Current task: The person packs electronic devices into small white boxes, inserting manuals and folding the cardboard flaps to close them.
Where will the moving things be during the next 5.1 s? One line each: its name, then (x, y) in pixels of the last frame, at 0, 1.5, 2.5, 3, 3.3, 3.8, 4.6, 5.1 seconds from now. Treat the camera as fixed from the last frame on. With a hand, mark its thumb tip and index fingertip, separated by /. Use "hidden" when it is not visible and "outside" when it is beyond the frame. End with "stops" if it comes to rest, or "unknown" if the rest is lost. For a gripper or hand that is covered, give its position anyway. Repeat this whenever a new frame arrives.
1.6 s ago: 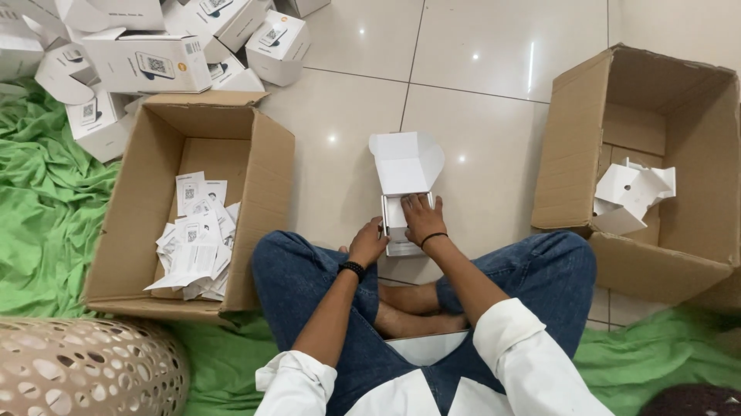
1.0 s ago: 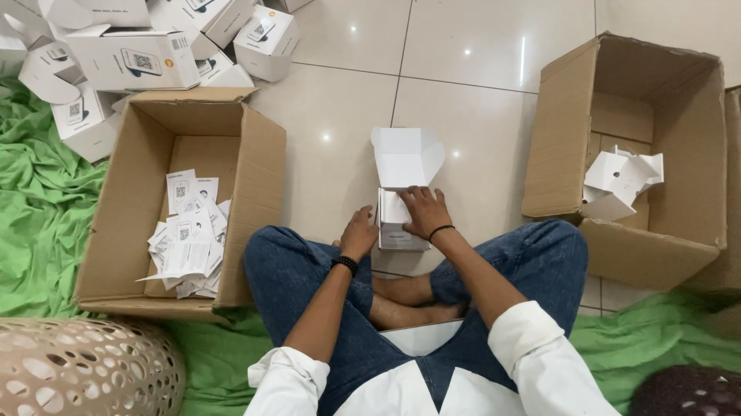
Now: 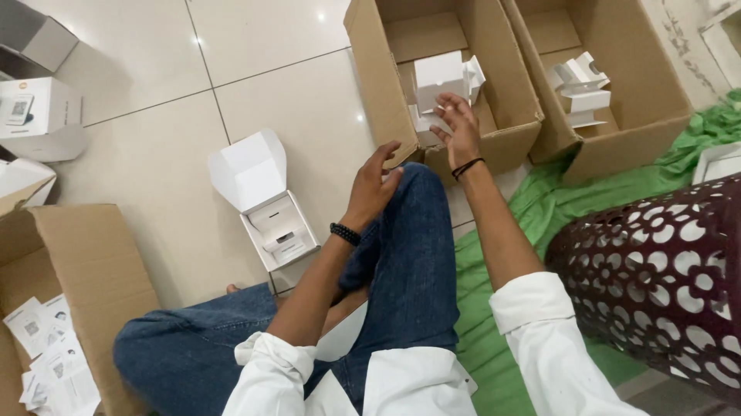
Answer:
white product box with hinged lid: (266, 208) (266, 208) (266, 208) (266, 208) (266, 208) (276, 197) (258, 209) (245, 215)
folded white cardboard insert: (440, 81) (431, 60) stops
white cardboard insert with slot: (278, 229) (309, 166) (598, 102) (628, 87) (628, 87) hidden hidden hidden
left hand: (402, 168)/(399, 141) (296, 173)/(288, 164) (539, 131)/(546, 108) (394, 150)/(396, 133) (289, 201)/(285, 187) (281, 241)/(259, 218) (289, 251)/(266, 231) (289, 254)/(267, 233)
right hand: (449, 105)/(443, 96) (320, 193)/(315, 180) (611, 132)/(604, 126) (459, 108)/(455, 104) (321, 148)/(316, 149) (297, 234)/(294, 225) (287, 235)/(283, 218) (297, 232)/(285, 218)

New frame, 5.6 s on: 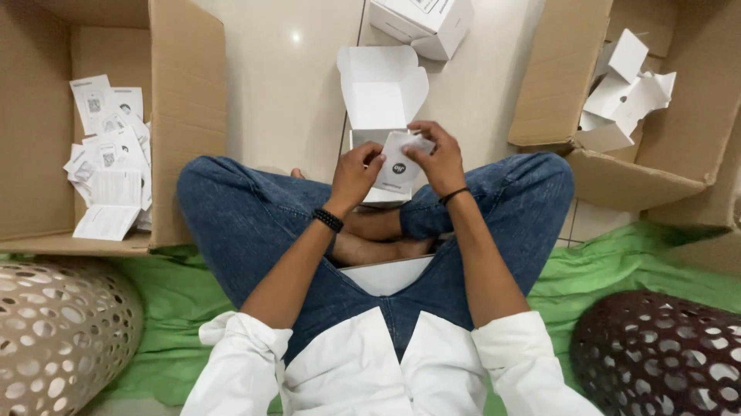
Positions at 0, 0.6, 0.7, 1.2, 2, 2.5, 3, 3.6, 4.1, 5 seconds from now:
white product box with hinged lid: (380, 133) (380, 133) (380, 133) (380, 133) (380, 133) (380, 133) (380, 133) (369, 141) (382, 139) (357, 148)
bunch of white paper manuals: (398, 163) (397, 140) (397, 132) (391, 145) (345, 127) (123, 152) (140, 192) stops
left hand: (384, 160)/(383, 155) (375, 137)/(373, 134) (365, 130)/(364, 130) (378, 139)/(381, 139) (349, 128)/(348, 120) (117, 152)/(98, 144) (264, 125)/(207, 95) (344, 151)/(342, 120) (352, 139)/(350, 123) (323, 120)/(328, 122)
right hand: (402, 156)/(405, 134) (414, 138)/(415, 125) (436, 129)/(438, 117) (411, 138)/(404, 133) (350, 133)/(349, 124) (176, 139)/(168, 115) (398, 124)/(397, 119) (398, 149)/(400, 115) (414, 131)/(414, 118) (370, 142)/(384, 116)

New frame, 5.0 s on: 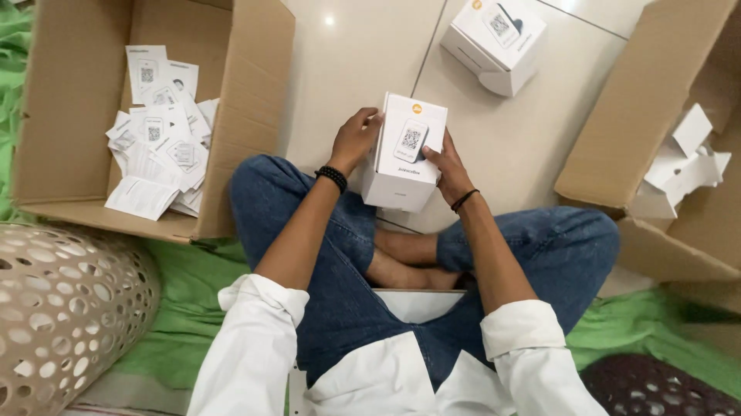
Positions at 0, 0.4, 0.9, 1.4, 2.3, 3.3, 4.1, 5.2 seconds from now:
white product box with hinged lid: (406, 153) (340, 42) hidden hidden hidden hidden hidden hidden
white product box with hinged lid: (494, 44) (494, 44) (494, 44) (494, 44) (448, 144) (469, 154) (460, 151) (418, 166)
left hand: (376, 116)/(377, 118) (312, 129)/(294, 77) (301, 126)/(302, 92) (317, 132)/(305, 75) (385, 150)/(380, 129) (443, 187)/(432, 179) (432, 176)/(441, 164) (395, 176)/(387, 157)
right hand: (422, 149)/(437, 122) (374, 33)/(362, 37) outside (454, 12)/outside (431, 180)/(462, 147) (496, 168)/(491, 170) (441, 211)/(445, 201) (423, 209)/(421, 170)

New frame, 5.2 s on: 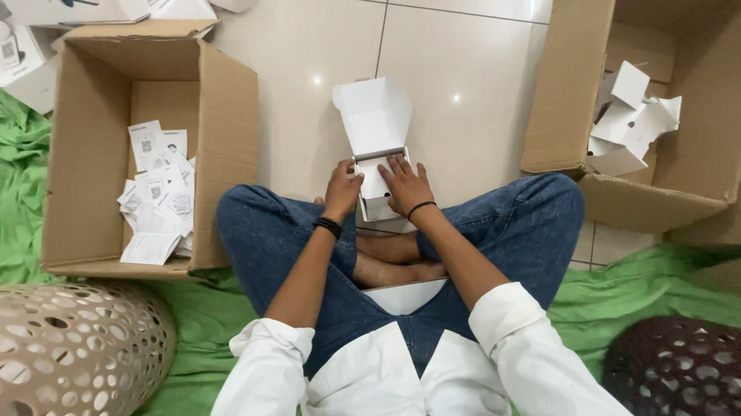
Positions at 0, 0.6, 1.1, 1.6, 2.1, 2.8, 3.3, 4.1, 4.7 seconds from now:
white product box with hinged lid: (380, 162) (395, 166) (395, 166) (395, 166) (395, 166) (383, 156) (384, 167) stops
folded white cardboard insert: (376, 183) (391, 154) (555, 131) (682, 115) (672, 41) stops
white cardboard insert with slot: hidden (393, 188) (393, 188) (393, 188) (393, 188) (379, 182) (374, 167) (637, 134) hidden
left hand: (362, 174)/(353, 160) (380, 152)/(372, 128) (573, 164)/(584, 115) (615, 178)/(641, 140) (486, 169)/(493, 141) (358, 179)/(362, 163) (364, 163)/(357, 149) (591, 136)/(585, 107) (701, 216)/(705, 179)
right hand: (393, 199)/(382, 164) (403, 181)/(401, 136) (553, 162)/(599, 129) (703, 128)/(696, 122) (561, 108)/(551, 101) (386, 179)/(380, 164) (391, 168)/(384, 154) (646, 155)/(656, 147) outside

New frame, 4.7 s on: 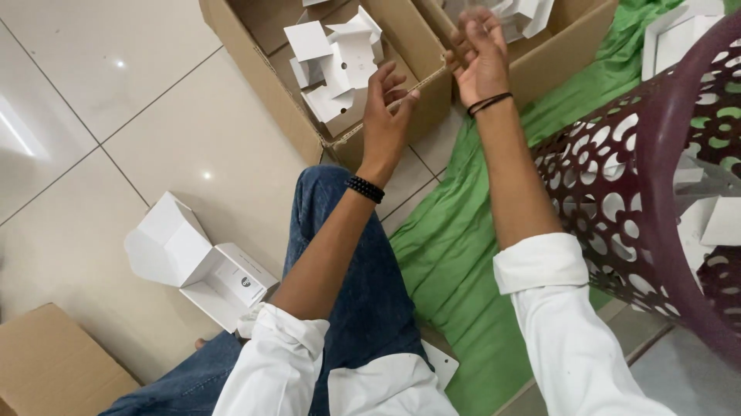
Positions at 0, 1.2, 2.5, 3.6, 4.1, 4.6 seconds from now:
white product box with hinged lid: (208, 266) (185, 244) (203, 239) stops
bunch of white paper manuals: (241, 283) (250, 244) (225, 204) (222, 213) (221, 228) (227, 220)
left hand: (416, 94)/(393, 63) (191, 256)/(177, 249) (148, 256)/(170, 245) (162, 257)/(175, 253) (175, 257)/(186, 254) (181, 251)/(184, 244)
right hand: (473, 27)/(480, 12) (233, 254)/(225, 254) (194, 225)/(196, 208) (221, 206)/(215, 197) (214, 216)/(208, 210) (202, 234)/(199, 232)

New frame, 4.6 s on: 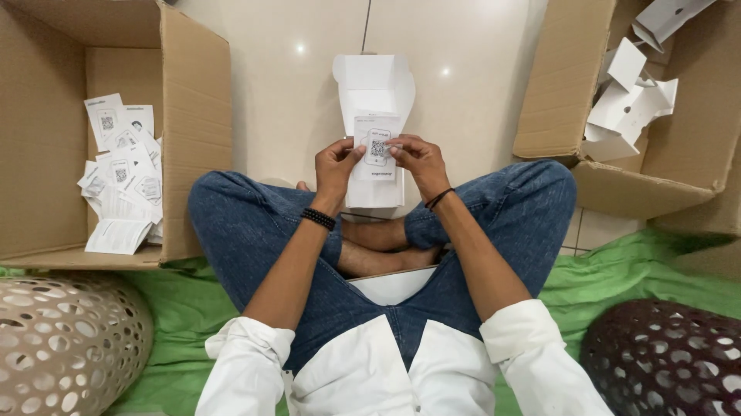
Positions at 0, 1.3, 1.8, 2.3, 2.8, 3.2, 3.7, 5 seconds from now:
white product box with hinged lid: (375, 156) (375, 156) (375, 156) (356, 146) (357, 142) (357, 156) (360, 179) (336, 135)
bunch of white paper manuals: (376, 146) (159, 159) (145, 183) stops
left hand: (364, 147)/(365, 143) (143, 164)/(123, 154) (122, 185)/(39, 194) (335, 129)/(322, 108) (331, 130)/(330, 126) (326, 136)/(333, 126) (328, 137)/(330, 130) (280, 88)/(263, 53)
right hand: (391, 150)/(387, 145) (135, 148)/(140, 130) (196, 112)/(197, 105) (408, 125)/(415, 118) (389, 127)/(389, 128) (392, 143)/(384, 130) (390, 142)/(392, 135) (359, 127)/(365, 112)

